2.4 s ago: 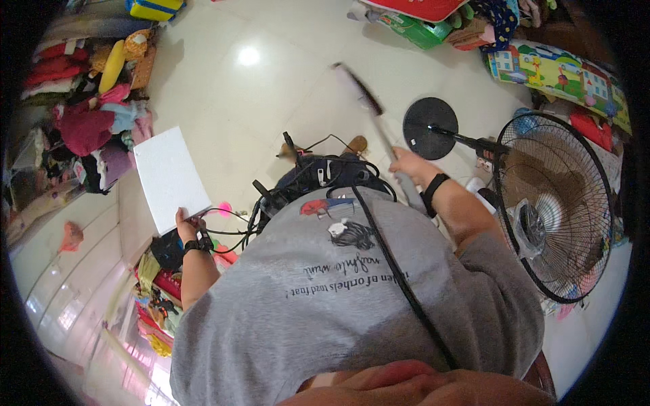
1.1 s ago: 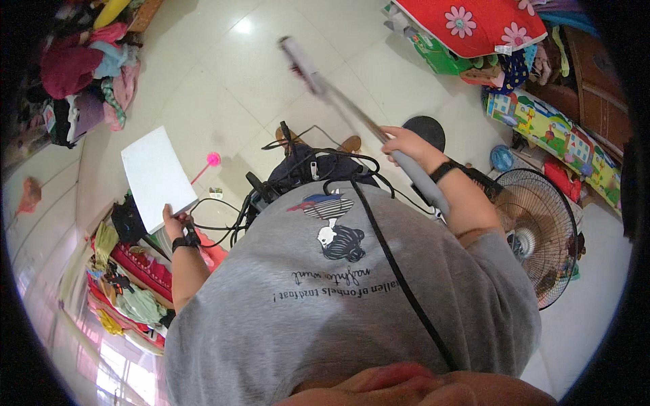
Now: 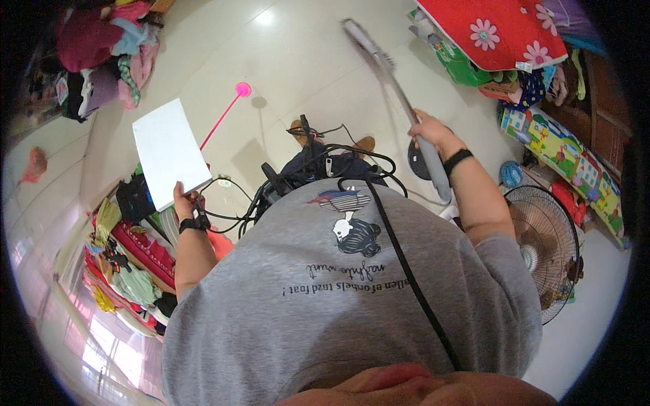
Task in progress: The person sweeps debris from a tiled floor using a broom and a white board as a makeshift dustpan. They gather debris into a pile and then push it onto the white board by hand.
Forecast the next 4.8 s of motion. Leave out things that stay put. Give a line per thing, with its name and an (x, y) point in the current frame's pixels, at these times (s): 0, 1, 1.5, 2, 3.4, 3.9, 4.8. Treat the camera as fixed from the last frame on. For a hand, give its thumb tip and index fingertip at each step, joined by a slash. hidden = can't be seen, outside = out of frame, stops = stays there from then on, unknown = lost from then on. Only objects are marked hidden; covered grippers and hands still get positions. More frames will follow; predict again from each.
gray broom: (396, 89) (374, 3) outside outside outside outside outside
white board: (171, 153) (163, 162) (158, 104) (178, 88) (195, 50) (183, 88) (189, 65)
pink wand with round tip: (223, 117) (216, 159) (226, 53) (237, 70) (251, 19) (218, 58) (248, 25)
left hand: (177, 181)/(188, 193) (173, 183)/(186, 184) (166, 145)/(183, 153) (187, 108)/(202, 109) (202, 73)/(215, 78) (201, 106)/(222, 112) (204, 85)/(222, 90)
right hand: (409, 134)/(408, 118) (398, 29)/(395, 27) outside outside outside outside outside

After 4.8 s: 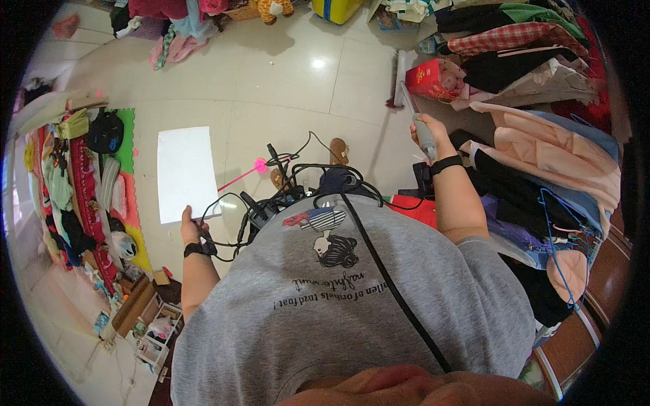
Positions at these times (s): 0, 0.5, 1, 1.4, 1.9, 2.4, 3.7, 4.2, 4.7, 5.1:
gray broom: (409, 101) (404, 52) (389, 88) (394, 58) (353, 86) (275, 100) (302, 138) (274, 183) (363, 152) (269, 230)
white board: (188, 175) (185, 179) (208, 188) (209, 186) (195, 191) (204, 242) (194, 260) (225, 287) (234, 288) (227, 295)
pink wand with round tip: (243, 176) (224, 165) (254, 194) (255, 173) (236, 169) (238, 228) (220, 234) (261, 279) (265, 265) (247, 266)
left hand: (187, 206)/(194, 219) (188, 215)/(195, 225) (210, 220)/(216, 229) (211, 217)/(220, 228) (203, 223)/(213, 231) (212, 265)/(222, 273) (207, 281)/(216, 284) (237, 304)/(248, 307) (244, 305)/(253, 308) (242, 312)/(249, 314)
right hand: (417, 116)/(415, 119) (404, 66)/(402, 69) (409, 134)/(411, 119) (401, 97)/(403, 87) (388, 125)/(385, 108) (279, 134)/(281, 117) (320, 166)/(321, 153) (312, 190)/(303, 180) (386, 176)/(385, 171) (293, 243)/(291, 236)

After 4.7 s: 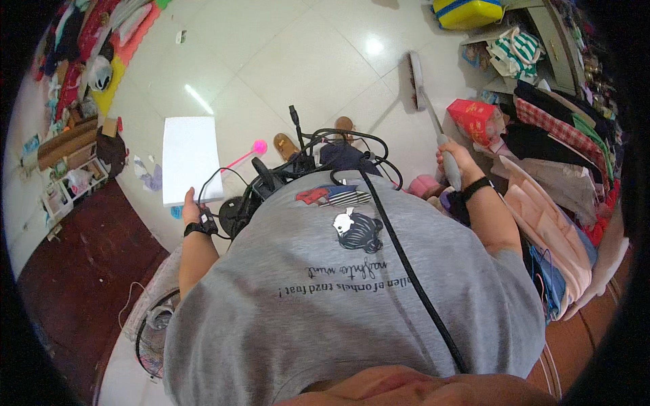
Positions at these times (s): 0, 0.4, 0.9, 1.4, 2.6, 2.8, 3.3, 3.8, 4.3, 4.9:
gray broom: (432, 114) (299, 111) (285, 59) outside outside outside outside outside outside outside
white board: (192, 160) (177, 165) (166, 146) (156, 114) (174, 41) (170, 46) (200, 12) (174, 39) (171, 79) (170, 101)
pink wand with round tip: (243, 157) (222, 146) (199, 168) (204, 106) (213, 52) (215, 55) (252, 17) (226, 30) (204, 90) (221, 79)
yellow and blue suitcase: (467, 12) (467, 12) (467, 12) (467, 12) (467, 12) outside outside (441, 4) stops
left hand: (190, 187)/(197, 196) (180, 195)/(186, 202) (167, 172)/(176, 178) (156, 142)/(165, 152) (159, 66)/(160, 77) (156, 70)/(157, 80) (178, 37)/(177, 48) (162, 68)/(164, 79) (165, 109)/(169, 118) (170, 130)/(177, 139)
right hand: (438, 146)/(436, 143) (317, 140)/(316, 134) (327, 91)/(325, 81) outside/(426, 1) outside outside (406, 10)/(408, 8) outside outside outside

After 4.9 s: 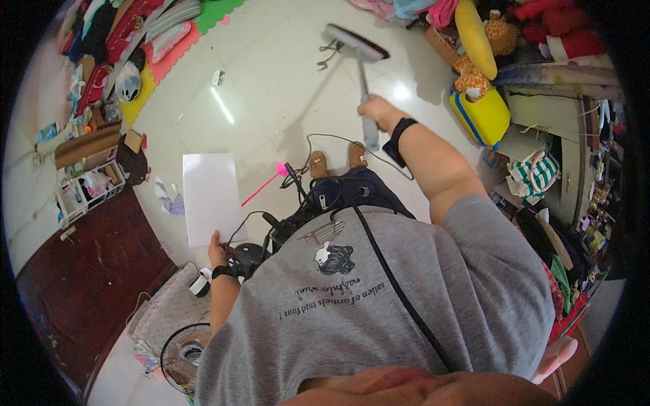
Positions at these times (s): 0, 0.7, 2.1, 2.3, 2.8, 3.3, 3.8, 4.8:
gray broom: (363, 79) (412, 107) (232, 209) (226, 205) (299, 139) (208, 133) (293, 51) outside
white board: (213, 199) (210, 215) (205, 254) (202, 246) (192, 236) (163, 215) (161, 192) (140, 99)
pink wand with round tip: (263, 186) (247, 199) (221, 235) (224, 244) (224, 241) (194, 196) (195, 181) (171, 89)
brown cord: (329, 53) (329, 53) (215, 151) (191, 154) (189, 142) (181, 120) (213, 110) (213, 110)
left hand: (215, 230)/(222, 240) (219, 244)/(228, 249) (215, 273)/(222, 278) (211, 268)/(218, 273) (198, 259)/(205, 262) (170, 241)/(178, 249) (163, 217)/(171, 224) (136, 124)/(141, 132)
right hand: (361, 111)/(363, 106) (422, 133)/(420, 130) (240, 217)/(243, 216) (246, 214)/(250, 213) (300, 149)/(305, 150) (222, 149)/(225, 146) (305, 75)/(312, 71) outside

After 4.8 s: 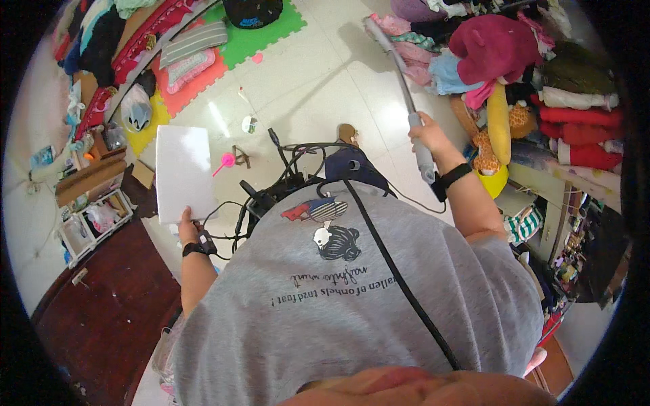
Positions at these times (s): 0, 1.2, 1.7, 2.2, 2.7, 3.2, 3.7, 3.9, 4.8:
gray broom: (405, 91) (396, 91) (394, 10) (367, 38) outside outside outside outside outside
white board: (185, 175) (212, 82) (197, 80) (214, 87) (206, 81) (217, 87) (212, 68) (196, 78) (221, 124)
pink wand with round tip: (222, 166) hidden (235, 82) (260, 95) (246, 69) (263, 80) (250, 62) (233, 54) (265, 116)
left hand: (187, 206)/(193, 214) (198, 113)/(197, 124) (186, 114)/(186, 126) (202, 117)/(205, 130) (202, 115)/(207, 128) (210, 118)/(216, 131) (213, 94)/(217, 103) (207, 104)/(214, 113) (235, 151)/(244, 157)
right hand: (411, 132)/(416, 114) (432, 162)/(437, 156) (416, 56)/(421, 48) (425, 85)/(414, 62) (437, 12)/outside (394, 6)/outside outside outside outside

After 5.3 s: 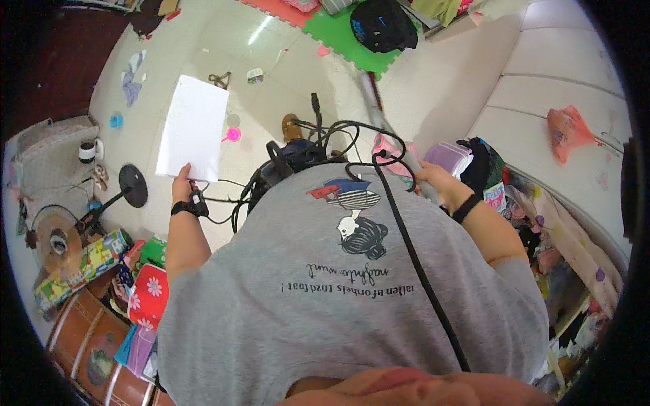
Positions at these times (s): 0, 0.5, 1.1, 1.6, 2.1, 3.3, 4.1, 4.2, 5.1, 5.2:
gray broom: (390, 130) (402, 127) (270, 102) (338, 151) (233, 150) (249, 111) (211, 94) (201, 84) (211, 143) (178, 137)
white board: (193, 129) (193, 178) (194, 206) (177, 197) (179, 205) (167, 203) (189, 240) (191, 243) (181, 256) (170, 253)
pink wand with round tip: (229, 137) (246, 184) (233, 203) (203, 196) (209, 203) (202, 196) (214, 214) (217, 214) (206, 240) (195, 241)
small white wrapper: (255, 75) (255, 75) (255, 75) (255, 75) (245, 82) (206, 101) hidden hidden hidden hidden
small pink scrap: (323, 51) (323, 51) (220, 66) (152, 100) (152, 100) (152, 100) hidden hidden hidden hidden
left hand: (188, 165)/(191, 174) (193, 215)/(198, 224) (196, 234)/(201, 243) (179, 225)/(183, 232) (179, 229)/(182, 238) (174, 232)/(180, 240) (197, 265)/(203, 271) (202, 269)/(208, 275) (189, 277)/(195, 282) (177, 273)/(182, 277)
right hand: (414, 176)/(408, 164) (443, 184)/(433, 161) (292, 128)/(293, 124) (361, 198)/(361, 183) (256, 174)/(257, 178) (308, 164)/(304, 139) (258, 105)/(247, 95) (236, 96)/(230, 86) (262, 157)/(250, 144) (217, 151)/(211, 137)

